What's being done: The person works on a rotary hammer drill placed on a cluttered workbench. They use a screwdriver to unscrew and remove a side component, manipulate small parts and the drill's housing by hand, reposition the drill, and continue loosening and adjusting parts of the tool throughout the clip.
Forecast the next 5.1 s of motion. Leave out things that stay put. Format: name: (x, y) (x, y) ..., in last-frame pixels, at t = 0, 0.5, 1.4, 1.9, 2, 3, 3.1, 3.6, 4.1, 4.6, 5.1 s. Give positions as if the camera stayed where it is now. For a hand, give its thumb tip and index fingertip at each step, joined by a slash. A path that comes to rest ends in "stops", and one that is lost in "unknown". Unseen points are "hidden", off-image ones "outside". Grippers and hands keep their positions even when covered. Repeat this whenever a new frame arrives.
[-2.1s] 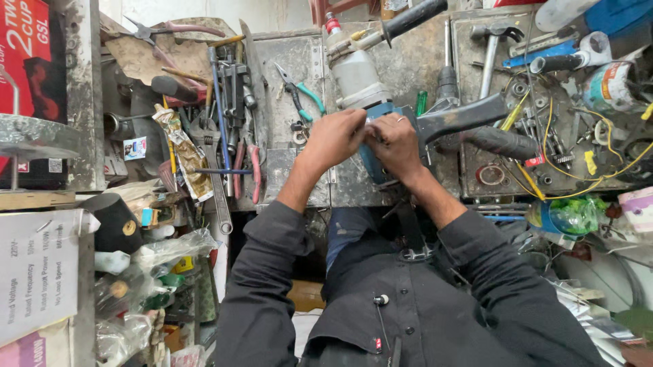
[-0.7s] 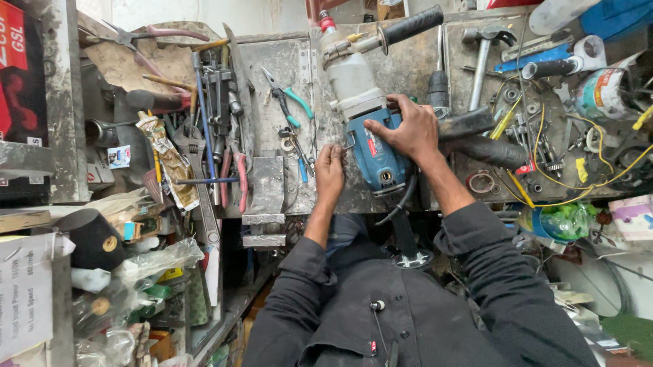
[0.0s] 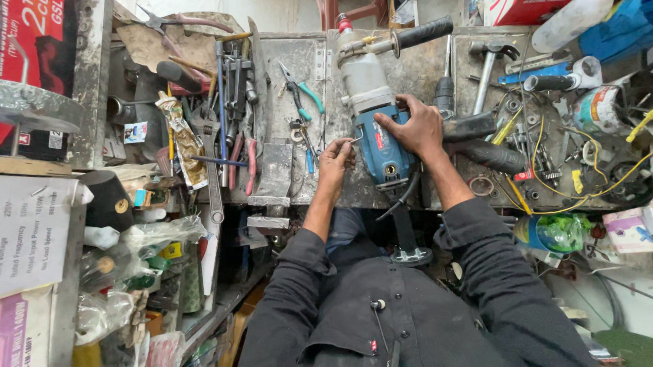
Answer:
black-handled screwdriver: hidden hidden (428, 188) (428, 188) (428, 188) (436, 205) (444, 209) (414, 171) (402, 164) (404, 167) (405, 171)
left hand: (350, 142)/(355, 138) (349, 151)/(350, 146) (360, 143)/(359, 140) (345, 155)/(346, 150) (340, 157)/(343, 151) (345, 154)/(338, 151) (351, 145)/(348, 135) (378, 121)/(387, 103) (377, 119)/(386, 103) (377, 119)/(386, 103) (399, 160)/(403, 154)
right hand: (376, 119)/(398, 99) (377, 119)/(398, 100) (378, 118)/(399, 100) (379, 117)/(398, 101) (389, 110)/(401, 98) (441, 207)/(435, 203) (448, 220)/(442, 213) (420, 180)/(415, 176) (410, 166)/(401, 175) (399, 171)/(410, 163) (402, 175)/(412, 165)

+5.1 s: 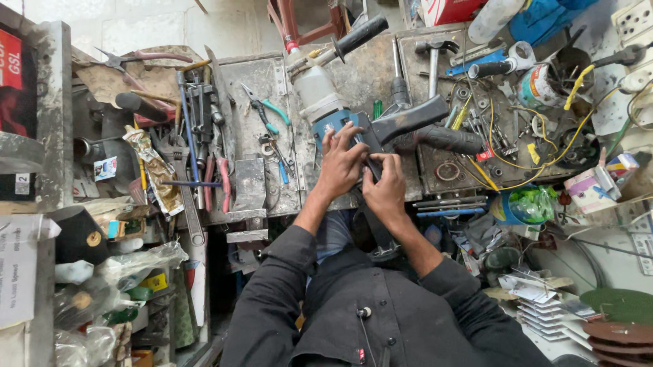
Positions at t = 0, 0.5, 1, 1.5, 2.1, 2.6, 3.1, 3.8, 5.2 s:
left hand: (364, 155)/(367, 149) (372, 170)/(376, 157) (368, 180)/(377, 163) (364, 183)/(382, 167) (366, 188)/(379, 173) (368, 191)/(379, 174) stops
right hand: (368, 168)/(376, 157) (377, 184)/(382, 181) (381, 183)/(378, 189) (386, 184)/(382, 186) (373, 190)/(382, 184) (372, 192)/(383, 185) (374, 192)/(388, 182) (374, 187)/(381, 182) (372, 194)/(386, 181)

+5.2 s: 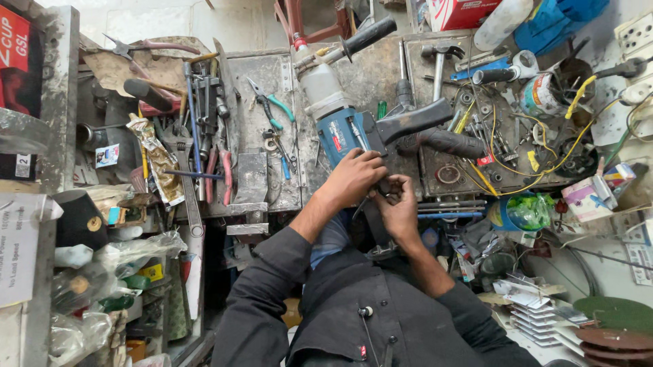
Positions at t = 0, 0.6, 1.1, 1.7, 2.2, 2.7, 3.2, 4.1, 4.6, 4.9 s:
left hand: (371, 189)/(382, 174) (372, 182)/(381, 171) (372, 179)/(379, 171) (372, 189)/(382, 179) (371, 192)/(384, 177) (373, 191)/(380, 179) (377, 189)/(384, 180) (377, 188)/(381, 180) (376, 184)/(379, 177) (391, 190)/(376, 173)
right hand: (373, 192)/(387, 180) (387, 186)/(386, 181) (385, 186)/(385, 183) (375, 191)/(386, 183) (376, 193)/(387, 182) (376, 195)/(387, 185) (381, 192)/(390, 183) (382, 190)/(388, 182) (367, 124)/(365, 116) (362, 121)/(354, 117)

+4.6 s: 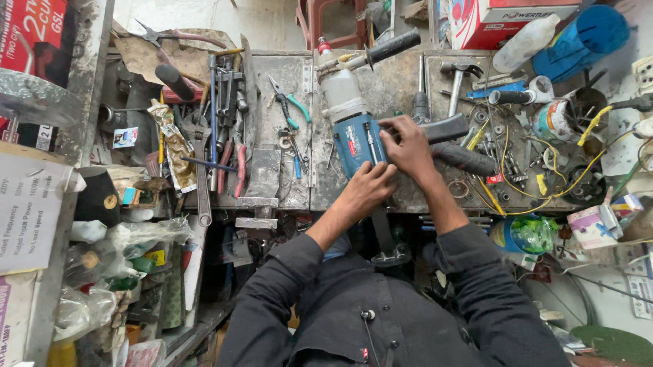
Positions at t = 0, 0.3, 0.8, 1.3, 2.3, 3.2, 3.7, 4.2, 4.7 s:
left hand: (386, 192)/(390, 185) (401, 199)/(387, 181) (404, 197)/(391, 186) (396, 201)/(400, 185) (387, 202)/(396, 175) (389, 191)/(392, 172) (391, 185)/(389, 167) stops
right hand: (383, 133)/(382, 125) (379, 128)/(371, 124) (380, 125)/(372, 124) (391, 127)/(382, 121) (390, 200)/(401, 195) (395, 198)/(406, 199) (392, 197)/(394, 200) (388, 203)/(401, 197) (392, 201)/(406, 191)

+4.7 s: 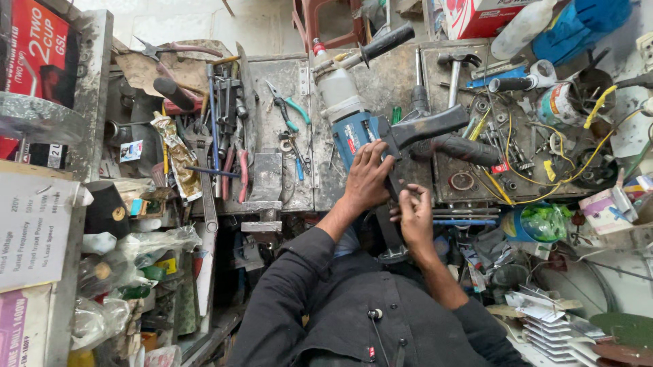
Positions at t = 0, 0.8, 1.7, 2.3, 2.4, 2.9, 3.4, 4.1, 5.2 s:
black-handled screwdriver: (387, 173) (386, 173) (362, 194) (330, 195) (326, 198) (333, 197) (335, 197) (343, 200) (339, 175)
small housing screw: hidden hidden hidden hidden hidden hidden (369, 142) (284, 126) hidden
left hand: (397, 181)/(391, 159) (393, 181)/(391, 159) (387, 194)/(371, 191) (348, 186)/(341, 194) (345, 190)/(338, 197) (351, 189)/(343, 198) (354, 191)/(342, 199) (357, 203)/(344, 196) (340, 189)/(344, 171)
right hand: (396, 196)/(409, 185) (393, 200)/(415, 183) (369, 134)/(365, 122) (384, 140)/(374, 133) (378, 141)/(370, 131) (378, 140)/(374, 135) (376, 150)/(372, 143) (299, 136)/(290, 123) (368, 130)/(367, 123)

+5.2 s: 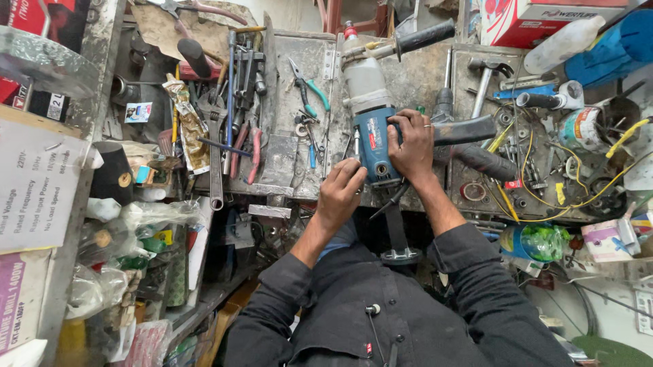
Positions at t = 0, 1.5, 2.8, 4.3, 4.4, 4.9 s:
black-handled screwdriver: (357, 171) (359, 175) (371, 173) stops
left hand: (355, 186)/(363, 169) (355, 172)/(363, 182) (360, 167)/(376, 176) (365, 170)/(370, 178) stops
right hand: (391, 129)/(391, 121) (393, 130)/(394, 123) (404, 129)/(405, 122) stops

